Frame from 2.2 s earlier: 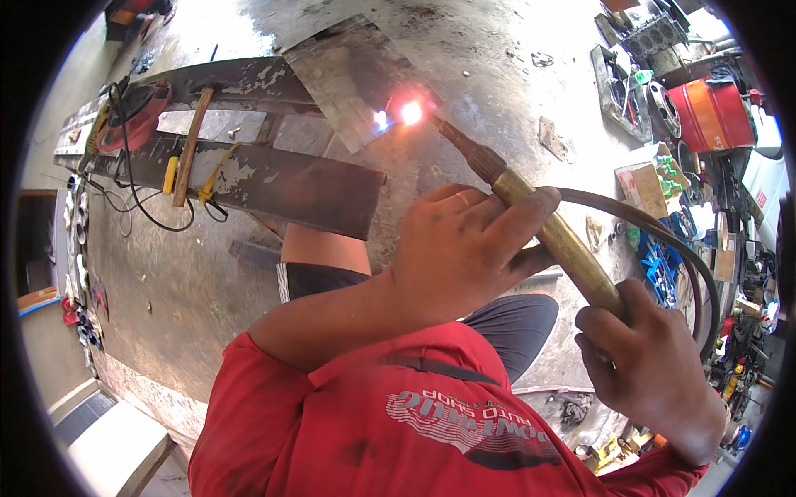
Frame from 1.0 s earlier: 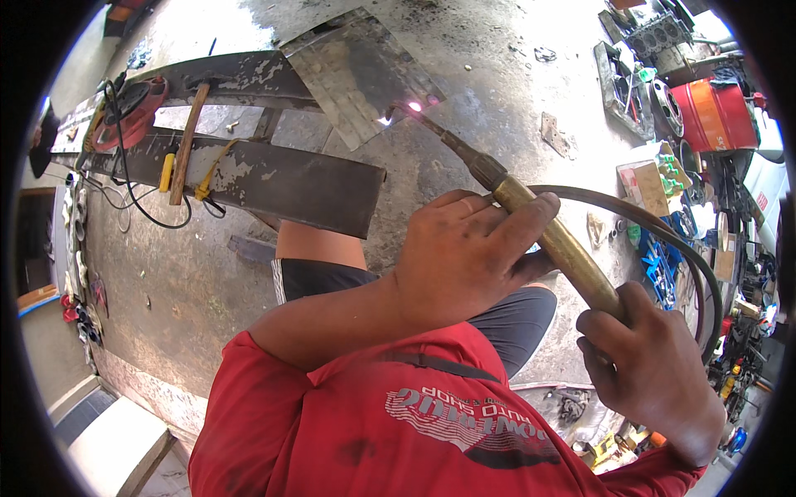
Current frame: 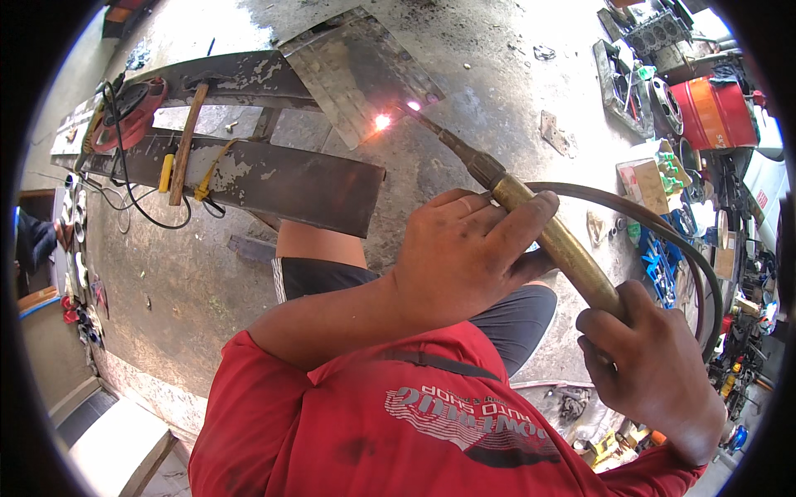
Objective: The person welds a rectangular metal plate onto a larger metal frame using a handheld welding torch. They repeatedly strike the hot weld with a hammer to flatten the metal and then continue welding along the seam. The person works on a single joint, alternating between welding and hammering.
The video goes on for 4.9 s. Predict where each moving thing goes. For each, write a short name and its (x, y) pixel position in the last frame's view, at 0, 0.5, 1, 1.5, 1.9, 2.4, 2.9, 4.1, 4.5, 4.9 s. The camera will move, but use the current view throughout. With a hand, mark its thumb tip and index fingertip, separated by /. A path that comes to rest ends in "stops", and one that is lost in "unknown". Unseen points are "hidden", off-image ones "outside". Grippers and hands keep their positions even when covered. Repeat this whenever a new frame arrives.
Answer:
brass gas torch with hoses: (562, 245) (563, 244) (562, 242) (564, 243) (567, 245) (554, 256) (547, 254) stops
left hand: (532, 264)/(549, 196) (539, 263)/(551, 194) (541, 260)/(553, 191) (544, 261)/(551, 192) (548, 262)/(558, 190) (530, 268)/(538, 201) (516, 269)/(525, 203) (519, 272)/(527, 204) stops

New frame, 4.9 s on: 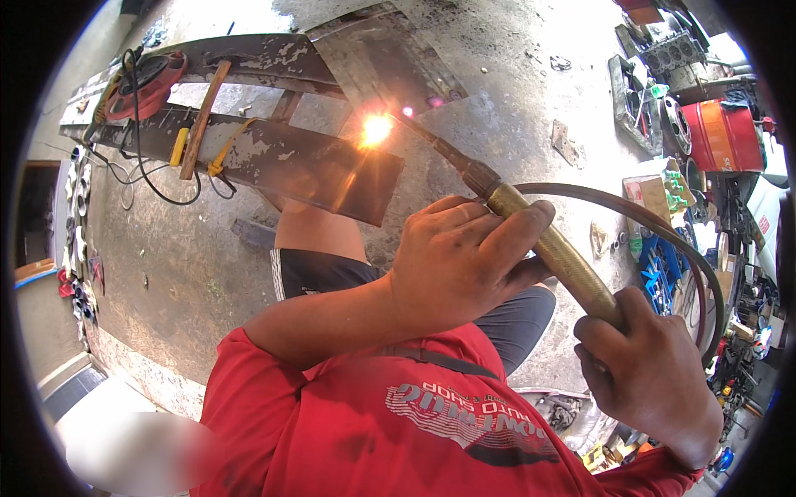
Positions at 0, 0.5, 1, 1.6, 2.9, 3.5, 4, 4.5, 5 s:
brass gas torch with hoses: (560, 256) (559, 257) (557, 254) (594, 237) (685, 255) (657, 256) (635, 250) (622, 259) (607, 243)
wooden-handled hammer: (203, 118) (203, 118) (203, 118) (203, 118) (203, 118) (203, 118) (227, 46) (281, 19) (272, 27)
left hand: (536, 270)/(546, 205) (535, 269)/(543, 209) (534, 266)/(541, 206) (557, 245)/(578, 175) (274, 26)/(259, 25) (199, 77)/(187, 66) (224, 61)/(220, 50) (283, 26)/(281, 27) (262, 43)/(263, 32)
right hand: (590, 361)/(593, 346) (590, 361)/(592, 346) (589, 360)/(594, 343) (607, 347)/(610, 330) (650, 310)/(649, 305) (636, 301)/(631, 295) (613, 295)/(606, 295) (600, 306)/(593, 303) (589, 291)/(581, 290)

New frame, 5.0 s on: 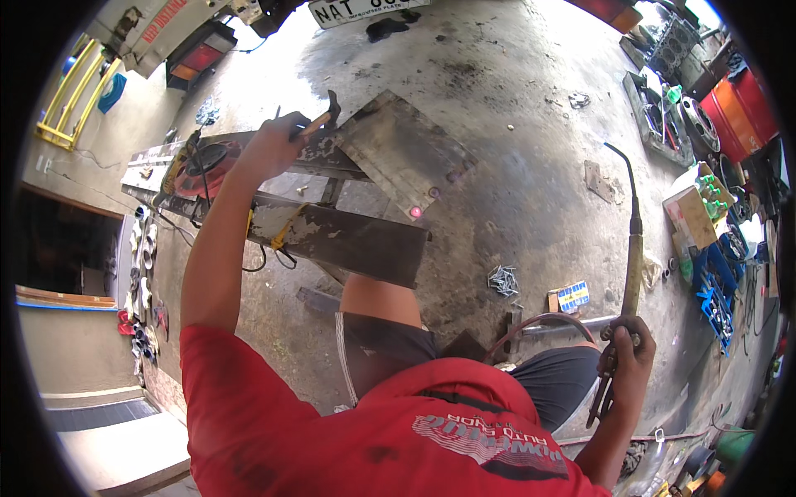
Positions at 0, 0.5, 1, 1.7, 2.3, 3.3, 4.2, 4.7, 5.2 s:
brass gas torch with hoses: (633, 273) (624, 274) (620, 284) (609, 281) (630, 248) (560, 216) (588, 190) (512, 213) (478, 228)
wooden-handled hammer: (307, 128) (330, 83) (386, 83) (339, 114) (296, 101) (418, 225) (257, 210) (285, 224) (410, 219)
rectangular metal plate: (405, 153) (404, 153) (406, 153) (393, 159) (376, 164) stops
left hand: (304, 137)/(302, 127) (329, 91)/(329, 82) (382, 88)/(386, 75) (332, 118)/(334, 109) (312, 100)/(299, 82) (453, 216)/(410, 176) (272, 212)/(266, 215) (322, 185)/(321, 196) (442, 186)/(442, 177)
right hand: (619, 325)/(614, 326) (609, 328)/(604, 328) (603, 337)/(598, 339) (594, 334)/(590, 331) (613, 319)/(611, 319) (611, 321)/(615, 305) (617, 293)/(623, 279) (566, 308)/(577, 286) (518, 307)/(531, 281)

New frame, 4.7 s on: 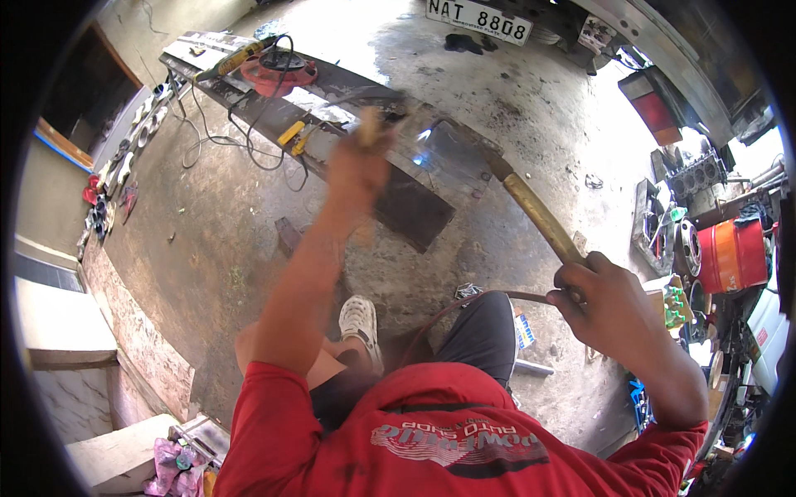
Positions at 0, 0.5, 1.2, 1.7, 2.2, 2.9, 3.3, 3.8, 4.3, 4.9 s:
brass gas torch with hoses: (541, 216) (515, 215) (507, 219) (509, 219) (507, 219) (506, 219) (506, 219) (505, 219) (504, 218) (516, 225)
wooden-handled hammer: (367, 140) (476, 185) (471, 192) (469, 190) (469, 189) (467, 189) (466, 188) (467, 189) (465, 188) (475, 191)
left hand: (393, 133)/(380, 143) (503, 175)/(497, 172) (501, 184)/(493, 188) (502, 181)/(494, 185) (501, 181)/(493, 184) (501, 181)/(493, 184) (500, 180)/(490, 184) (500, 182)/(491, 185) (499, 184)/(488, 192) (511, 187)/(500, 189)
right hand: (556, 299)/(568, 287) (526, 281)/(539, 267) (517, 285)/(530, 269) (517, 282)/(530, 269) (517, 282)/(528, 268) (516, 279)/(527, 268) (516, 278)/(527, 267) (517, 277)/(525, 268) (516, 276)/(525, 266) (522, 292)/(533, 278)

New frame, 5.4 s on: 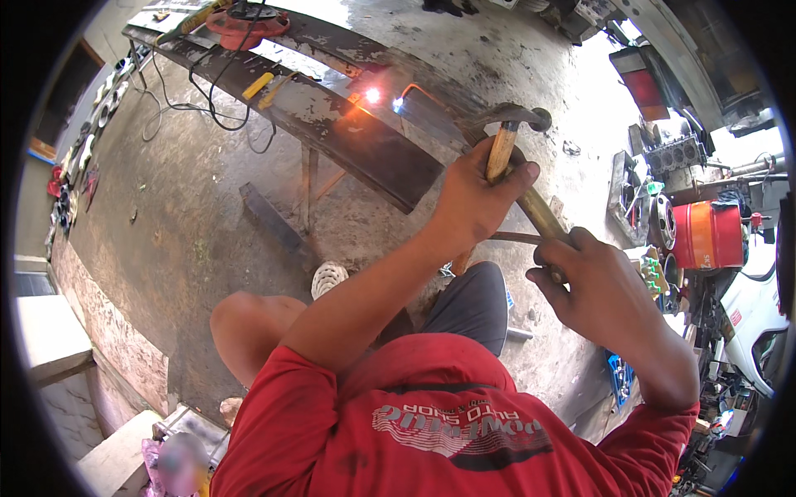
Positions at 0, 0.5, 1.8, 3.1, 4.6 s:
wooden-handled hammer: (496, 168) (479, 163) stops
left hand: (534, 169)/(518, 167) (521, 160)/(503, 158) (519, 161)/(502, 159) (522, 163)/(504, 160) (518, 162)/(505, 166)
right hand: (537, 279)/(550, 264) (527, 266)/(536, 252) stops

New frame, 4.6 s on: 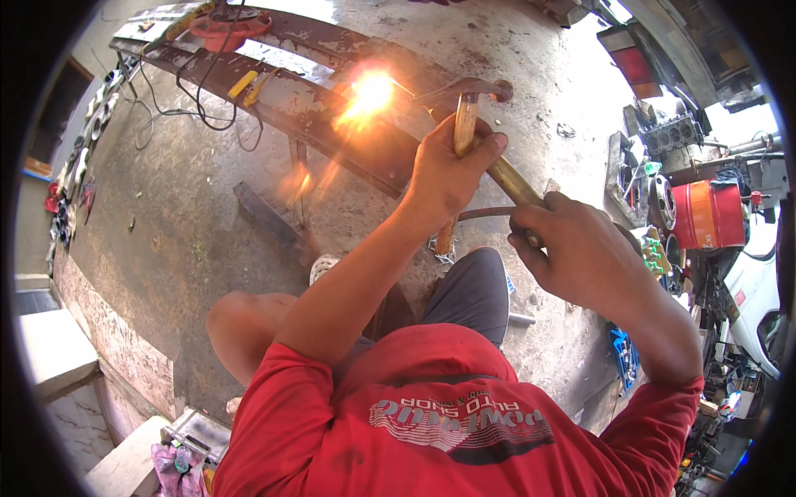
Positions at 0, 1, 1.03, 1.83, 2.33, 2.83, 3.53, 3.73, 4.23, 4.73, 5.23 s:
brass gas torch with hoses: (510, 180) (515, 184) (521, 187) (531, 210) (531, 210) (534, 212) (533, 209) (533, 208) (533, 209) (537, 214) (538, 215)
wooden-handled hammer: (461, 142) (466, 143) (471, 144) (490, 169) (488, 169) (493, 171) (491, 171) (491, 170) (490, 170) (495, 175) (496, 176)
left hand: (504, 139)/(491, 144) (510, 142)/(494, 140) (515, 144)/(499, 141) (530, 170)/(515, 168) (529, 169)/(513, 167) (530, 170)/(517, 170) (530, 171)/(516, 166) (530, 170)/(515, 166) (530, 169)/(515, 168) (534, 175)/(521, 173) (534, 177)/(518, 175)
right hand: (522, 241)/(527, 230) (524, 251)/(530, 237) (526, 256)/(533, 242) (536, 276)/(546, 261) (535, 274)/(545, 262) (538, 275)/(546, 262) stops

